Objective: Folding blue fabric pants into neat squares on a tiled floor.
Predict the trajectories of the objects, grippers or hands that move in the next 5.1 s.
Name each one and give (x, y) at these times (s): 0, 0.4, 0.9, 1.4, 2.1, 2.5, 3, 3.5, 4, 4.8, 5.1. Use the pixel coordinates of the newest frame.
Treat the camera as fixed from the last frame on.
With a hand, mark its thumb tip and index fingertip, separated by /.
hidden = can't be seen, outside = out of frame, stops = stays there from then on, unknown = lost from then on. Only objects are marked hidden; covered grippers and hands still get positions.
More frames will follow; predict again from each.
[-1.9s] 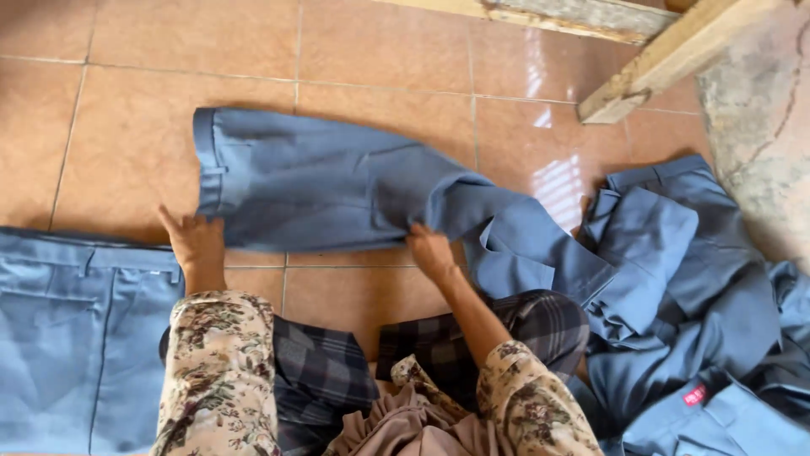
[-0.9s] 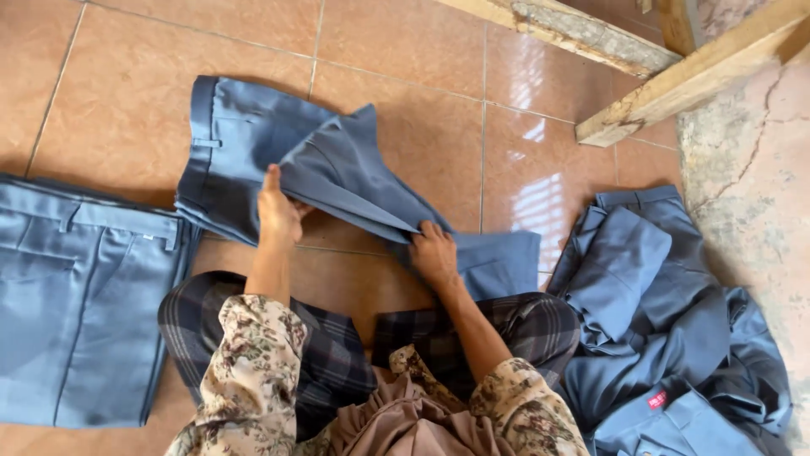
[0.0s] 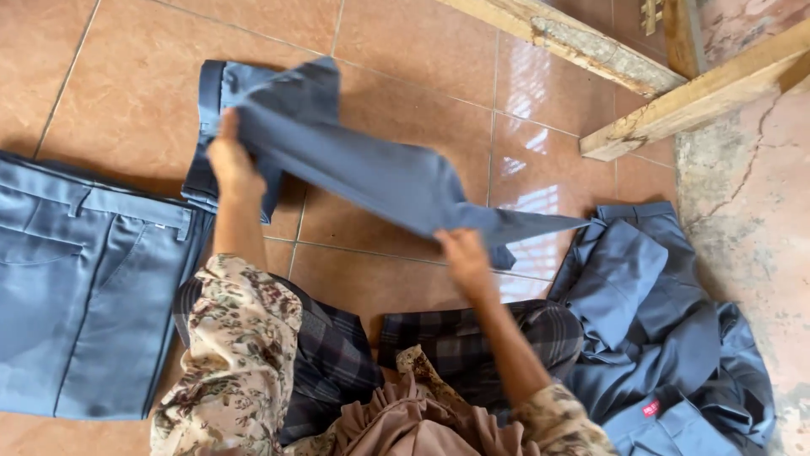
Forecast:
blue pants: (323, 152) (302, 182) (307, 171) (298, 162) (294, 159) (287, 157) (296, 157) (328, 131) (295, 185) stops
left hand: (234, 105)/(236, 117) (210, 166)/(166, 180) (345, 222)/(346, 226) (309, 198)/(312, 191) (300, 204)/(303, 204) (292, 202)/(300, 203) (306, 193)/(308, 195) (269, 121)/(284, 98) (242, 228)/(238, 224) (285, 241)/(287, 245) (281, 239)/(282, 247)
right hand: (451, 246)/(442, 235) (365, 265)/(357, 261) (379, 249)/(379, 240) (439, 262)/(438, 255) (433, 221)/(428, 219) (419, 214)/(424, 208) (539, 219)/(541, 208) (570, 160)/(565, 148) (466, 249)/(446, 251) (452, 278)/(462, 282) (457, 276)/(461, 277)

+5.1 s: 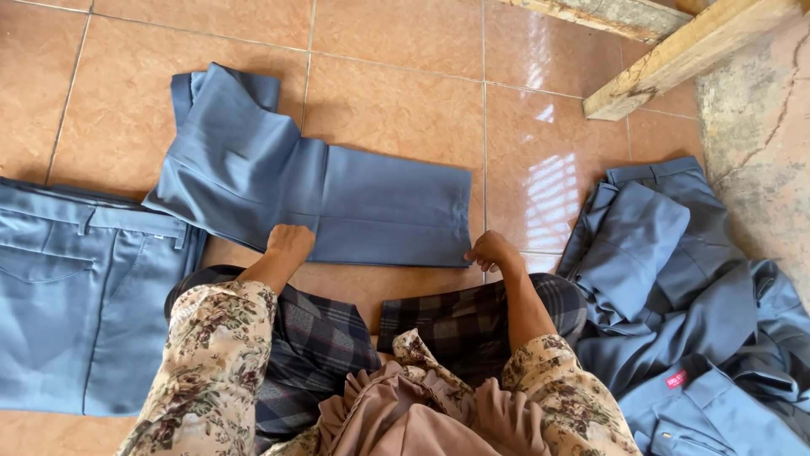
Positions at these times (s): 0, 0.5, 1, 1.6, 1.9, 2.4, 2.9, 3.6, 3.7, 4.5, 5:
blue pants: (301, 187) (296, 187) (312, 188) (311, 193) (310, 198) (321, 202) (330, 201) (340, 200) (337, 198) (323, 197) (327, 198)
left hand: (294, 243)/(296, 251) (329, 224)/(326, 223) (397, 228)/(390, 204) (395, 228)/(386, 204) (395, 232)/(384, 208) (393, 232)/(385, 208) (388, 226)/(375, 204) (411, 236)/(407, 213) (394, 228)/(386, 206) (379, 223)/(363, 201) (377, 221)/(363, 199)
right hand: (471, 259)/(477, 259) (461, 212)/(465, 206) (406, 220)/(415, 199) (403, 220)/(411, 198) (402, 223)/(408, 201) (419, 224)/(424, 201) (434, 223)/(446, 202) (417, 233)/(421, 210) (428, 228)/(434, 206) (427, 226)/(434, 204) (437, 222)/(446, 202)

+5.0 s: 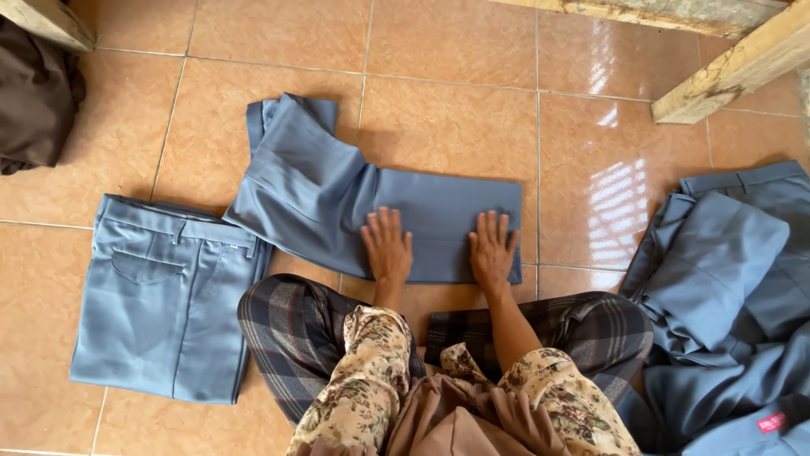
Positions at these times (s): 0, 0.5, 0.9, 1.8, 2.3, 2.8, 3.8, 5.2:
blue pants: (361, 212) (358, 202) (360, 198) (411, 201) (396, 200) (400, 195) (389, 208) (399, 197)
left hand: (409, 233)/(396, 212) (383, 226)/(363, 209) (382, 225)/(361, 211) (493, 232)/(497, 228) (406, 216)/(400, 214) (406, 218)/(396, 202) (428, 239)/(417, 216) (430, 238)/(417, 216)
right hand: (470, 235)/(479, 214) (486, 226)/(521, 215) (483, 228)/(502, 225) (512, 197)/(535, 171) (489, 232)/(490, 220) (491, 238)/(504, 223) (499, 233)/(514, 217) (537, 205)/(539, 203)

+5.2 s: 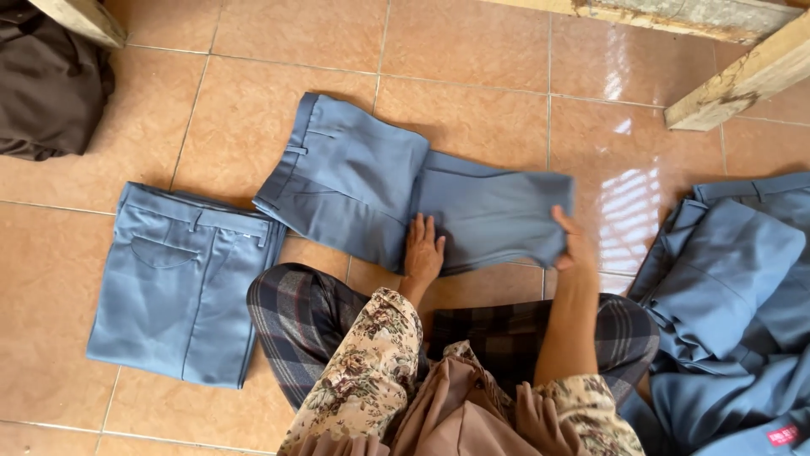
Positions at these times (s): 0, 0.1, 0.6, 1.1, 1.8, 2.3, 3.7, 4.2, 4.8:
blue pants: (415, 196) (431, 196) (473, 207) (434, 214) (438, 222) (442, 218) (449, 219) (455, 217) (426, 216)
left hand: (444, 238)/(432, 216) (452, 237)/(441, 215) (513, 257)/(517, 249) (376, 224)/(368, 224) (359, 249)/(352, 235) (428, 246)/(426, 223) (399, 236)/(380, 217) (394, 244)/(378, 243) (382, 231)/(367, 231)
right hand: (554, 208)/(556, 207) (573, 204)/(570, 200) (548, 191)/(555, 181) (445, 224)/(452, 212) (483, 251)/(490, 231) (442, 243)/(450, 223) (491, 231)/(504, 212) (454, 305)/(469, 248) (470, 283)/(457, 242)

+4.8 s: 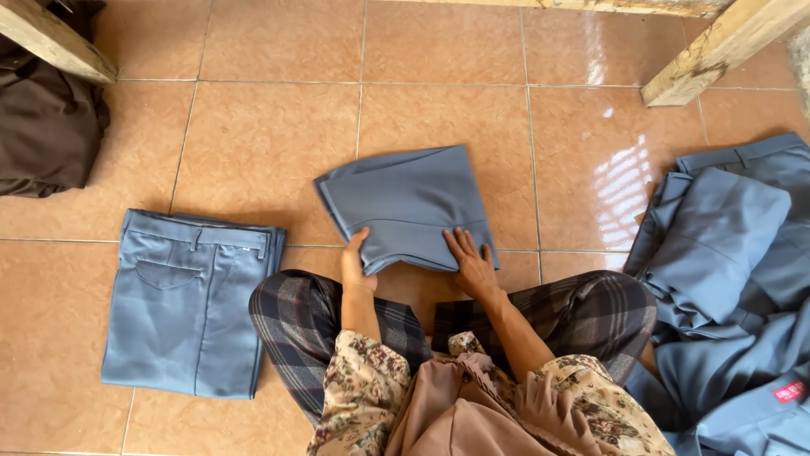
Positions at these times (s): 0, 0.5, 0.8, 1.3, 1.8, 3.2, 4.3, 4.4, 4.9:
blue pants: (411, 209) (405, 190) (422, 200) (406, 215) (312, 252) (126, 368) (319, 276) stops
left hand: (367, 226)/(356, 230) (432, 184)/(426, 176) (419, 267)/(422, 296) (412, 269)/(400, 272) (307, 270)/(304, 254) (205, 413)/(170, 431) (281, 223)/(248, 211) (302, 219)/(271, 206) (418, 207)/(396, 188)
right hand: (462, 271)/(445, 232) (444, 252)/(447, 252) (450, 246)/(454, 250) (466, 230)/(467, 234) (426, 182)/(428, 178) (259, 281)/(275, 242) (307, 221)/(316, 184) (325, 219)/(336, 183) (440, 210)/(462, 180)

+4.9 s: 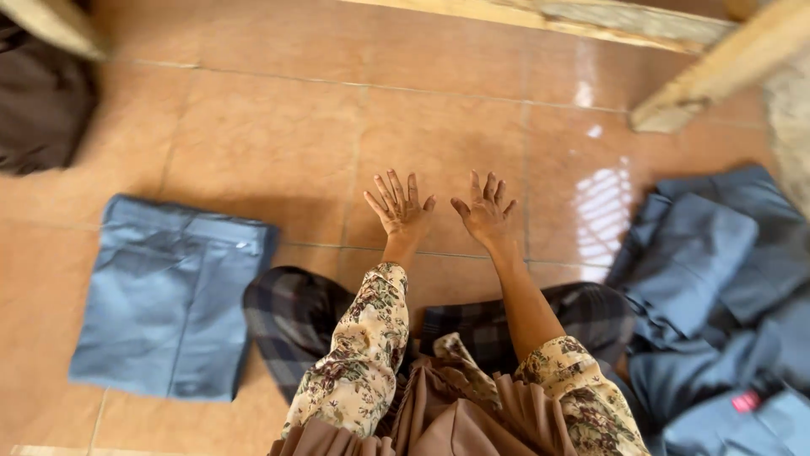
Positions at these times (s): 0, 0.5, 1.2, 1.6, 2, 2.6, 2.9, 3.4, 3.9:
blue pants: (753, 421) (753, 421) (753, 421) outside outside outside outside outside (710, 346)
left hand: (431, 197)/(408, 177) (603, 252)/(596, 218) (621, 447)/(650, 446) (665, 367)/(667, 366) (672, 438)/(692, 404) (691, 323)/(739, 301) (659, 307)/(684, 297) (597, 198)/(619, 185) (483, 152)/(502, 135)
right hand: (452, 200)/(474, 174) (622, 253)/(656, 242) (801, 445)/(806, 443) outside/(806, 419) (794, 391)/(768, 385) (726, 344)/(735, 342) (692, 352)/(704, 350) (722, 347)/(713, 334) (614, 273)/(613, 277)

